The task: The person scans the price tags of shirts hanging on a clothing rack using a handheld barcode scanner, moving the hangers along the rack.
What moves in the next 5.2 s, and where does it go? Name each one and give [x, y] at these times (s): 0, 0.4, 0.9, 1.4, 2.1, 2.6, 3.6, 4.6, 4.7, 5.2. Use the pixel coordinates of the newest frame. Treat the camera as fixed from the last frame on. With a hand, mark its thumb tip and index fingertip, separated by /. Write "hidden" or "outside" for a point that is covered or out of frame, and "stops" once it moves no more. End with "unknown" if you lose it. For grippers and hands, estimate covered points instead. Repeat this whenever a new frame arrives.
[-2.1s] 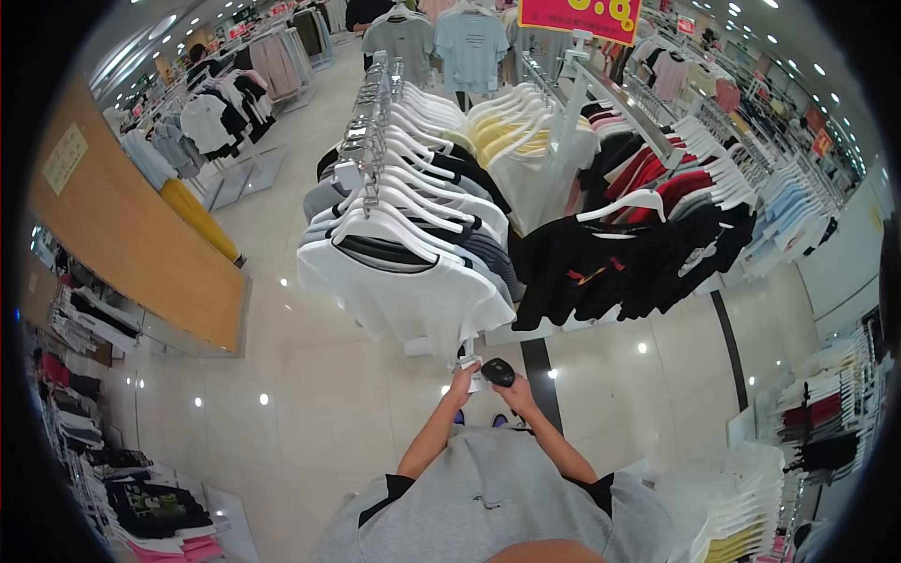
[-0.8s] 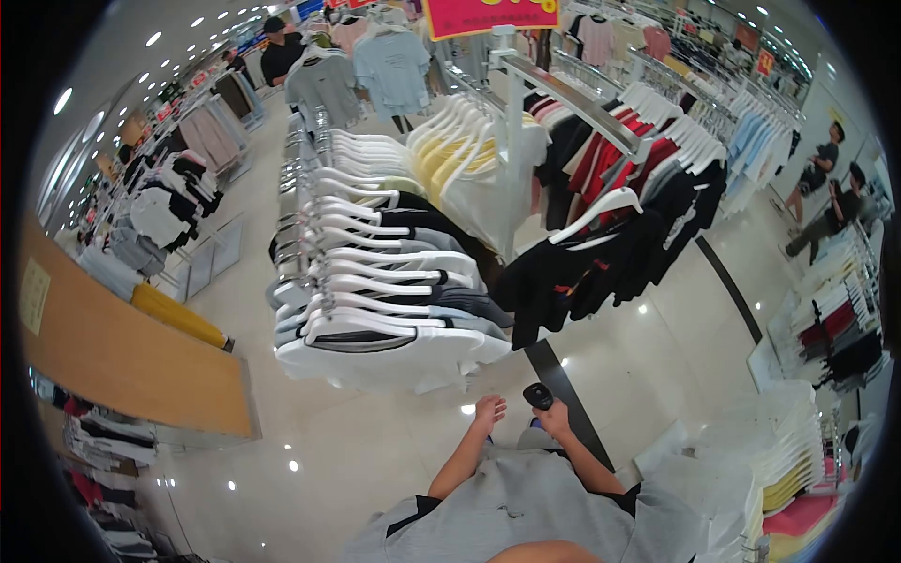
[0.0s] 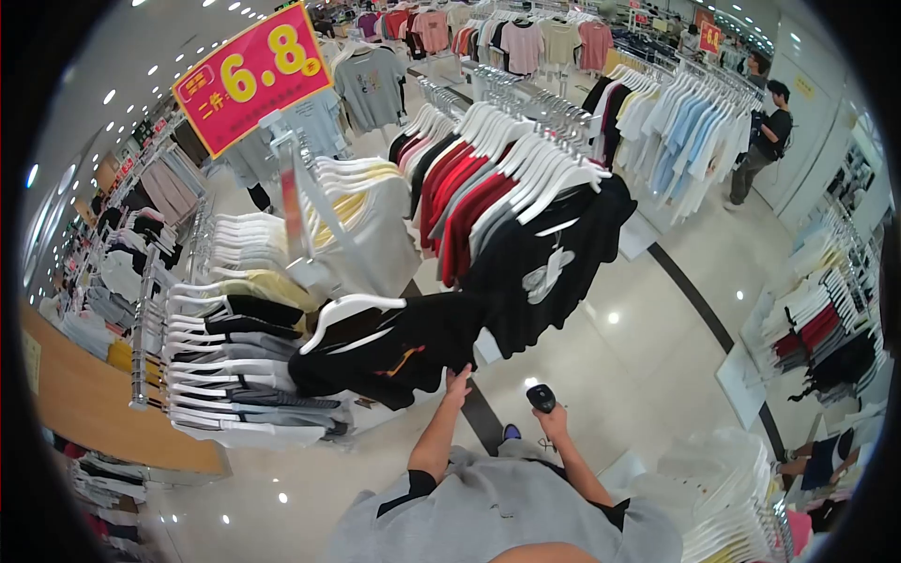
black handheld barcode scanner: [542, 398] [559, 388] [556, 341] [552, 335] [578, 348] [553, 364] [574, 349] [575, 352] [579, 350] [595, 341]
black T-shirt with colorful print: [394, 355] [395, 356] [385, 369] [412, 354] [461, 344] [434, 345] [462, 336] [432, 342] stops
left hand: [471, 364]/[451, 362] [475, 365]/[447, 365] [473, 359]/[461, 356] [498, 353]/[499, 353] [548, 359]/[550, 357] [524, 354]/[537, 359] [562, 351]/[565, 344] [552, 354]/[552, 355] [561, 349]/[555, 349] [577, 283]/[552, 295]
right hand: [534, 410]/[541, 406] [553, 398]/[560, 398] [550, 352]/[558, 350] [553, 347]/[556, 342] [579, 359]/[574, 342] [561, 375]/[554, 362] [578, 366]/[578, 363] [577, 367]/[577, 363] [578, 363]/[580, 361] [590, 353]/[595, 353]

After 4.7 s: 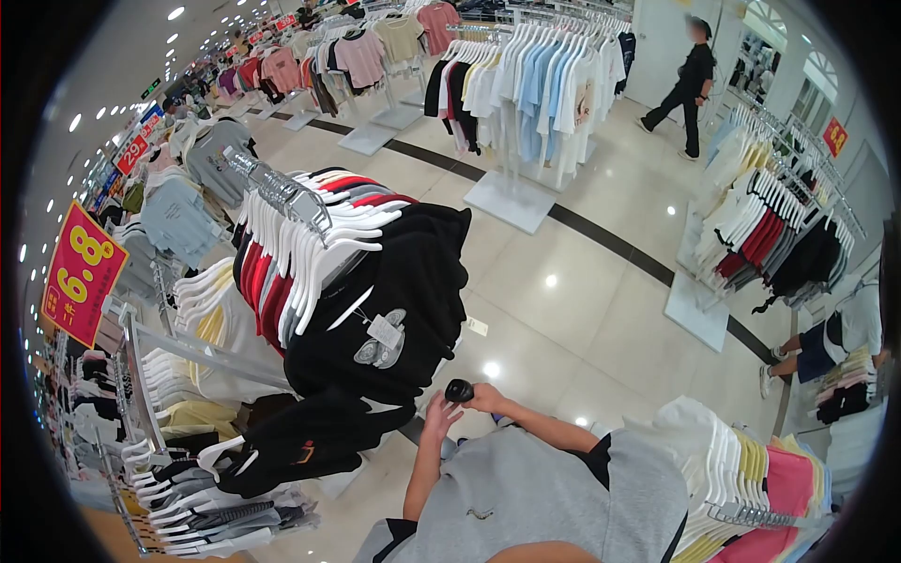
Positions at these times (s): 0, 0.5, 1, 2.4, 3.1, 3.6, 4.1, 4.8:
black handheld barcode scanner: [459, 391] [478, 373] [486, 357] [492, 343] [466, 367] [489, 360] [516, 332] [455, 334]
black T-shirt with silver print: [381, 339] [380, 337] [383, 336] [406, 334] [403, 325] [412, 327] [436, 330] [399, 316]
left hand: [443, 394]/[443, 390] [433, 324]/[418, 339] [424, 337]/[431, 337] [475, 385]/[472, 374] [470, 396]/[468, 392] [421, 394]/[395, 390] [475, 392]/[466, 400] [426, 324]/[417, 313]
right hand: [461, 407]/[465, 401] [475, 389]/[483, 384] [485, 375]/[491, 348] [485, 362]/[474, 347] [461, 385]/[461, 379] [486, 374]/[480, 368] [515, 343]/[517, 340] [454, 345]/[458, 340]

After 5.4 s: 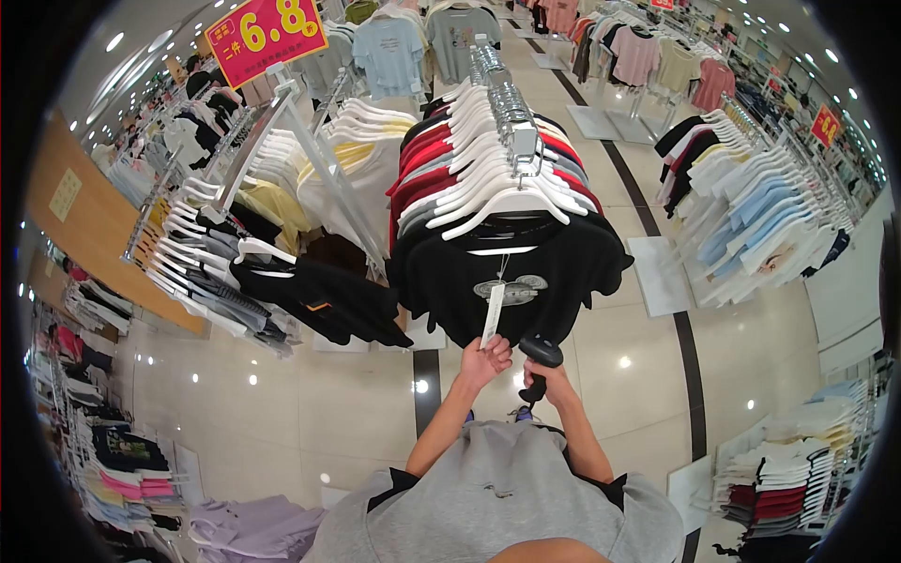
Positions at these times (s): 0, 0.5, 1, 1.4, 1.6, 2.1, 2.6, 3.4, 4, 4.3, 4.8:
black handheld barcode scanner: [541, 352] [539, 356] [534, 360] [524, 364] [505, 366] [514, 355] [522, 379] [504, 379] [497, 371] [484, 370] [462, 377]
black T-shirt with colorful print: [321, 300] [321, 300] [313, 298] [334, 314] [354, 305] [371, 306] [358, 314] [351, 306] [343, 304] [340, 302] [333, 303]
left hand: [488, 333]/[493, 346] [444, 333]/[428, 332] [387, 334]/[374, 334] [421, 368]/[420, 370] [456, 371]/[457, 376] [493, 368]/[479, 358] [492, 373]/[494, 370] [482, 370]/[480, 360] [479, 366]/[481, 359] [468, 366]/[466, 363] [440, 361]/[450, 366]
right hand: [527, 363]/[528, 362] [525, 368]/[528, 370] [522, 375]/[523, 376] [513, 380]/[515, 378] [497, 379]/[501, 363] [501, 370]/[503, 358] [519, 395]/[520, 382] [502, 398]/[506, 389] [491, 387]/[497, 384] [480, 388]/[487, 380] [458, 391]/[464, 383]

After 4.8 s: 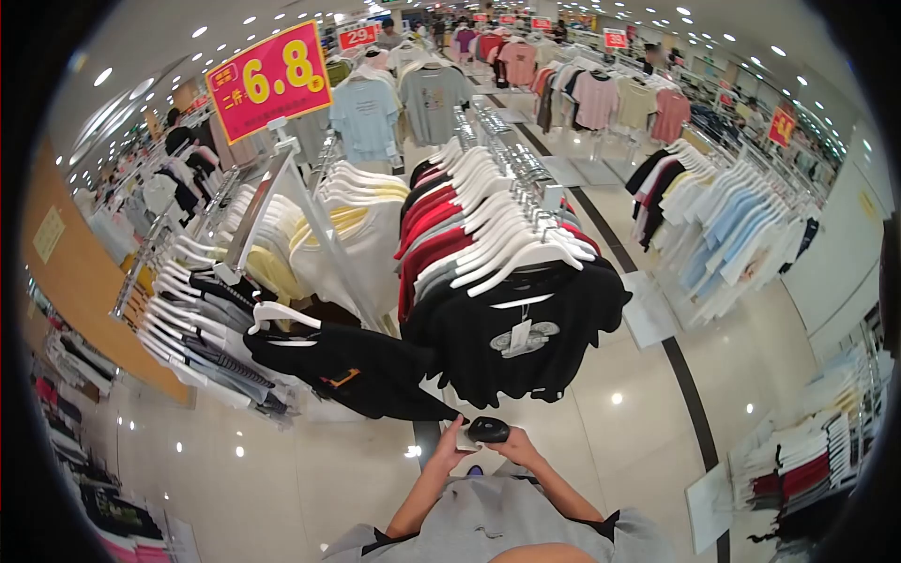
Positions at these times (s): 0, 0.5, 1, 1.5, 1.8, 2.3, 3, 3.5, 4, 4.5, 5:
black handheld barcode scanner: [489, 431] [481, 434] [473, 440] [474, 439] [477, 439] [498, 434] [553, 436] [591, 395] [586, 388] [550, 381] [496, 414]
left hand: [461, 418]/[470, 422] [456, 419]/[460, 429] [459, 427]/[452, 425] [454, 430]/[451, 427] [459, 429]/[465, 420] [463, 424]/[466, 413] [525, 372]/[505, 349] [554, 336]/[551, 333] [557, 358]/[564, 357] [536, 394]/[541, 399] [408, 406]/[378, 400]
right hand: [487, 445]/[490, 436] [480, 451]/[483, 436] [473, 457]/[480, 447] [471, 456]/[478, 454] [474, 454]/[482, 453] [491, 446]/[497, 446] [540, 448]/[542, 452] [580, 410]/[583, 411] [582, 405]/[586, 404] [548, 392]/[549, 384] [486, 428]/[490, 435]

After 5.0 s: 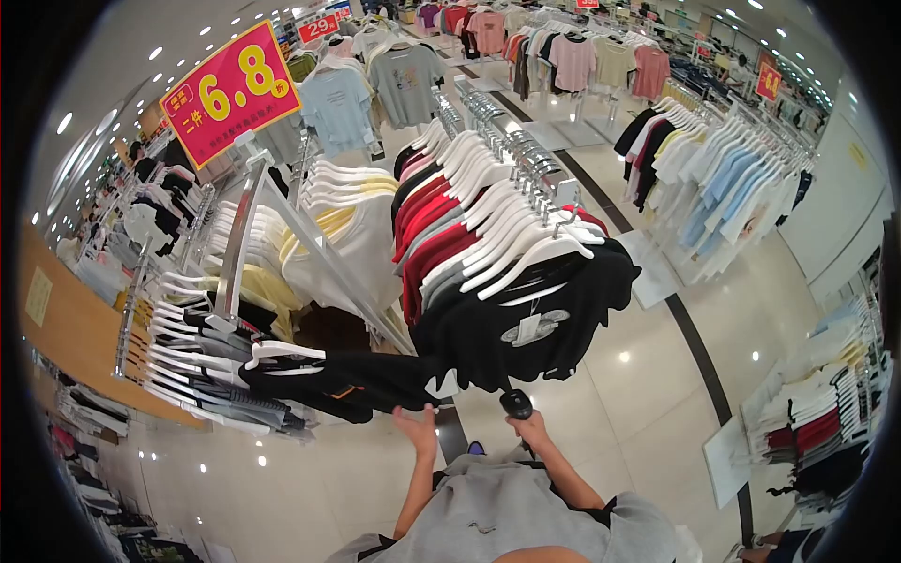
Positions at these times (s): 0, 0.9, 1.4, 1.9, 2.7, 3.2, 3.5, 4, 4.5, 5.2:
black handheld barcode scanner: [517, 404] [518, 398] [524, 402] [508, 405] [521, 417] [507, 414] [491, 408] [576, 381] [597, 383] [549, 371]
black T-shirt with colorful print: [346, 384] [342, 376] [328, 396] [374, 384] [377, 387] [362, 387] [351, 391] [351, 379] stops
left hand: [428, 408]/[397, 407] [434, 367]/[411, 382] [385, 421]/[384, 426] [467, 403]/[467, 404] [485, 405]/[481, 396] [474, 405]/[476, 400] [440, 411]/[432, 407] [571, 348]/[554, 316] [555, 332]/[537, 323] [523, 369]/[519, 364]
right hand: [508, 419]/[514, 425] [512, 414]/[519, 418] [519, 417]/[526, 422] [504, 423]/[506, 418] [521, 436]/[516, 434] [507, 431]/[513, 429] [493, 423]/[499, 415] [564, 394]/[564, 394] [585, 394]/[586, 394] [543, 390]/[544, 386]

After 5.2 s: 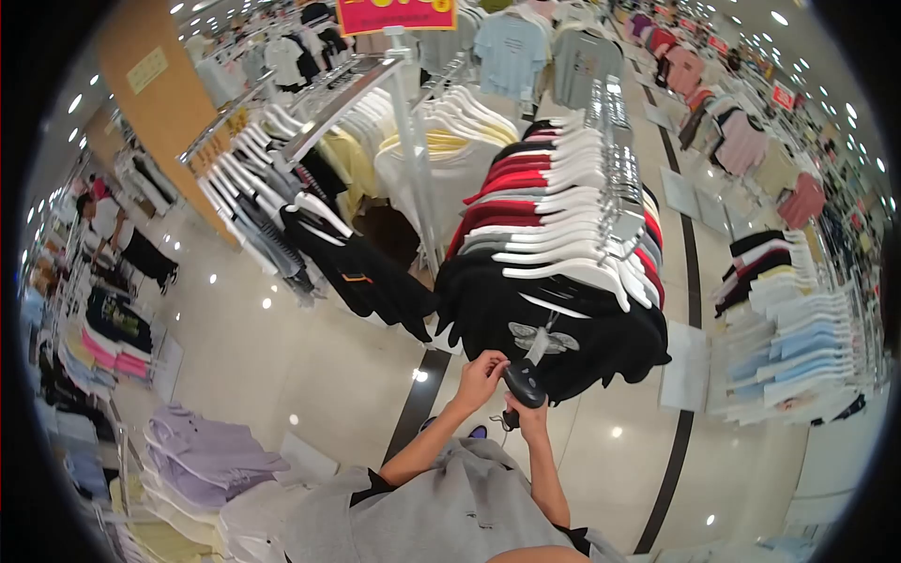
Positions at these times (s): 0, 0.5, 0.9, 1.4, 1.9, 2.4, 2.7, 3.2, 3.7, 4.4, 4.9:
black handheld barcode scanner: [524, 384] [548, 384] [528, 366] [526, 376] [530, 388] [526, 394] [514, 384] [511, 388] [541, 400] [546, 389] [556, 398]
black T-shirt with silver print: [543, 339] [544, 335] [556, 342] [545, 346] [549, 358] [544, 341] [544, 344] [544, 346] [542, 340] [538, 339] [538, 352]
left hand: [505, 366]/[504, 359] [479, 281]/[467, 255] [481, 322]/[475, 310] [505, 346]/[502, 332] [501, 401]/[508, 388] [513, 389]/[517, 393] [504, 389]/[510, 393] [500, 398]/[505, 400] [513, 401]/[520, 396] [480, 353]/[484, 349] [502, 398]/[504, 383]
right hand: [506, 396]/[510, 393] [531, 389]/[534, 391] [506, 376]/[510, 374] [507, 385]/[511, 384] [511, 394]/[516, 397] [510, 399]/[514, 397] [499, 394]/[502, 391] [499, 395]/[505, 396] [526, 410]/[534, 406] [524, 393]/[539, 383] [535, 408]/[546, 407]

